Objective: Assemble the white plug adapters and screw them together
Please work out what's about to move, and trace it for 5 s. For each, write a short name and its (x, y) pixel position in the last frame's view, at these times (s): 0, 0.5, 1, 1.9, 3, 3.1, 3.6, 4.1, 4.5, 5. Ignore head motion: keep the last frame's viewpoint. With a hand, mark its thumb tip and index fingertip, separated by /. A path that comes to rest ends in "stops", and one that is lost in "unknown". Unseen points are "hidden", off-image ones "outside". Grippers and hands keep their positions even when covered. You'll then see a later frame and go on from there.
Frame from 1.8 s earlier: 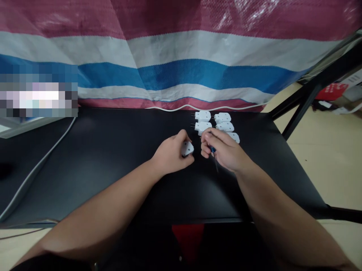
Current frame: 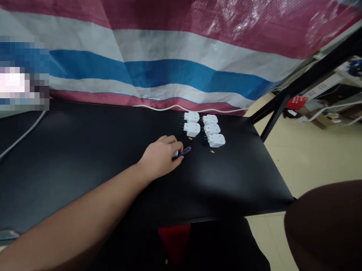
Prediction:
white plug adapter body: (176, 154) (175, 155) (175, 152) (182, 151) (183, 153) (182, 154) (183, 156) stops
dark-handled screwdriver: (183, 153) (183, 153) (182, 152) (193, 127) (196, 139) (197, 139) (199, 143) (197, 149) (204, 134) (201, 140)
left hand: (180, 156)/(179, 154) (179, 157)/(179, 154) (179, 157)/(181, 146) (189, 161)/(185, 147) (190, 160)/(188, 154) (190, 160)/(189, 154) (191, 166)/(190, 160) (191, 164)/(189, 158) stops

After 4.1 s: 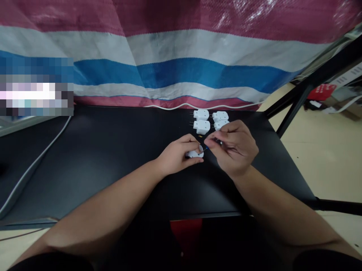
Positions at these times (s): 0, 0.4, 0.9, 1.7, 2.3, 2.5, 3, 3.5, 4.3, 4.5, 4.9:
white plug adapter body: (195, 153) (195, 153) (196, 154) (196, 155) (199, 158) (200, 157) (199, 153) (200, 152) (200, 158) stops
white plug adapter cover: (196, 152) (195, 152) (196, 153) (197, 154) (200, 158) (200, 156) (199, 153) (200, 151) (201, 158) stops
dark-handled screwdriver: (209, 146) (217, 131) (214, 137) (213, 140) (215, 140) (212, 143) (211, 141) (221, 131) (213, 147) (210, 144) (206, 145)
left hand: (203, 161)/(201, 155) (203, 162)/(201, 153) (205, 163)/(200, 153) (204, 163)/(204, 154) (205, 166)/(209, 159) (205, 164)/(207, 158) (201, 160)/(205, 153) (203, 161)/(203, 145) (205, 166)/(205, 157) (205, 167)/(205, 158) (205, 168)/(202, 160)
right hand: (205, 142)/(213, 137) (227, 120)/(214, 120) (226, 126)/(214, 132) (222, 126)/(208, 139) (225, 133)/(211, 135) (220, 132)/(210, 139) (223, 129)/(213, 134) (242, 113)/(225, 127) (220, 134)/(201, 143) (218, 139)/(211, 142) (214, 142)/(208, 144)

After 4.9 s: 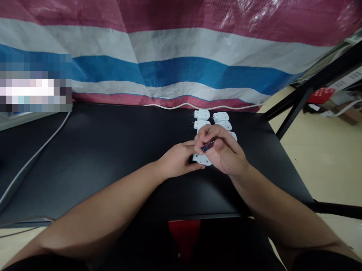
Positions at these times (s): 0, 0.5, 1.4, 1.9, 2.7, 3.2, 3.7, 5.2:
white plug adapter body: (202, 160) (202, 160) (202, 160) (197, 153) (202, 161) (203, 161) (179, 135) (188, 148)
white plug adapter cover: (202, 159) (203, 159) (203, 159) (198, 152) (203, 162) (203, 160) (180, 133) (190, 146)
dark-handled screwdriver: (208, 146) (207, 146) (217, 144) (210, 139) (219, 148) (217, 145) (191, 162) (176, 166)
left hand: (205, 169)/(202, 161) (205, 169)/(203, 160) (205, 168)/(205, 159) (199, 161)/(201, 153) (205, 169)/(208, 160) (206, 170)/(209, 156) (182, 142)/(181, 128) (185, 154)/(192, 141)
right hand: (215, 143)/(209, 145) (217, 138)/(202, 146) (230, 127)/(213, 151) (230, 118)/(216, 133) (230, 124)/(209, 140) (241, 112)/(219, 134) (186, 152)/(195, 153) (193, 156)/(189, 144)

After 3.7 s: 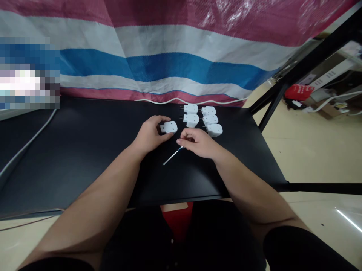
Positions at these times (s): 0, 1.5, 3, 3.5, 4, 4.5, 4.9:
white plug adapter body: (169, 128) (177, 139) (174, 137) (162, 126) (172, 133) (172, 131) (173, 128)
white plug adapter cover: (169, 126) (178, 137) (179, 134) (176, 140) stops
dark-handled screwdriver: (178, 151) (165, 155) stops
left hand: (172, 135)/(170, 122) (175, 145)/(180, 133) (174, 142)/(176, 132) (167, 134)/(165, 123) (176, 135)/(176, 128) (175, 134)/(173, 126) (174, 133)/(171, 123)
right hand: (175, 143)/(183, 144) (182, 147)/(178, 136) (182, 142)/(182, 131) (178, 146)/(175, 133) (180, 135)/(176, 130) (181, 135)/(177, 132) (175, 135)/(183, 136)

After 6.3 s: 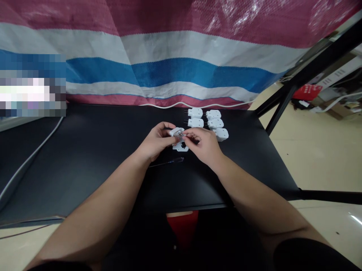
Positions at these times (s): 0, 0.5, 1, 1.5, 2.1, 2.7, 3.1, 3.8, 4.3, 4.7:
left hand: (182, 140)/(175, 128) (183, 141)/(178, 128) (178, 133)/(170, 125) (181, 137)/(176, 129) (184, 140)/(179, 132) (185, 139)/(180, 132) (186, 140)/(182, 132) (180, 134)/(174, 125) (183, 140)/(177, 129) (183, 140)/(176, 129)
right hand: (184, 138)/(182, 135) (184, 137)/(184, 137) (198, 143)/(196, 144) (187, 139)/(185, 137) (184, 136)/(186, 138) (184, 136)/(186, 138) (181, 137)/(190, 139) (181, 138)/(188, 135) (186, 134)/(187, 130) (186, 133)/(187, 131)

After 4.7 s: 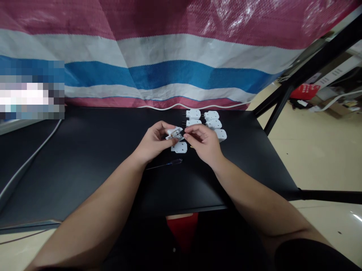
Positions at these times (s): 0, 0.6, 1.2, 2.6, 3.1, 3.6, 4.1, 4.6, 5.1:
white plug adapter body: (175, 134) (175, 134) (177, 137) (173, 138) (175, 139) (174, 136) (167, 132) (166, 130) (171, 136)
white plug adapter cover: (179, 147) (179, 147) (179, 147) (180, 133) (176, 137) (174, 133) (168, 129) (166, 128) (172, 133)
left hand: (180, 141)/(174, 131) (180, 141)/(175, 131) (180, 144)/(178, 133) (173, 145)/(174, 133) (177, 148)/(179, 135) (179, 147)/(178, 128) (174, 138)/(165, 129) (171, 133)/(162, 127) (176, 139)/(168, 128)
right hand: (183, 135)/(185, 133) (184, 137)/(192, 135) (184, 139)/(185, 131) (183, 139)/(181, 132) (180, 144)/(176, 138) (179, 142)/(177, 139) (188, 141)/(183, 138) (186, 147)/(181, 151) (181, 142)/(177, 133)

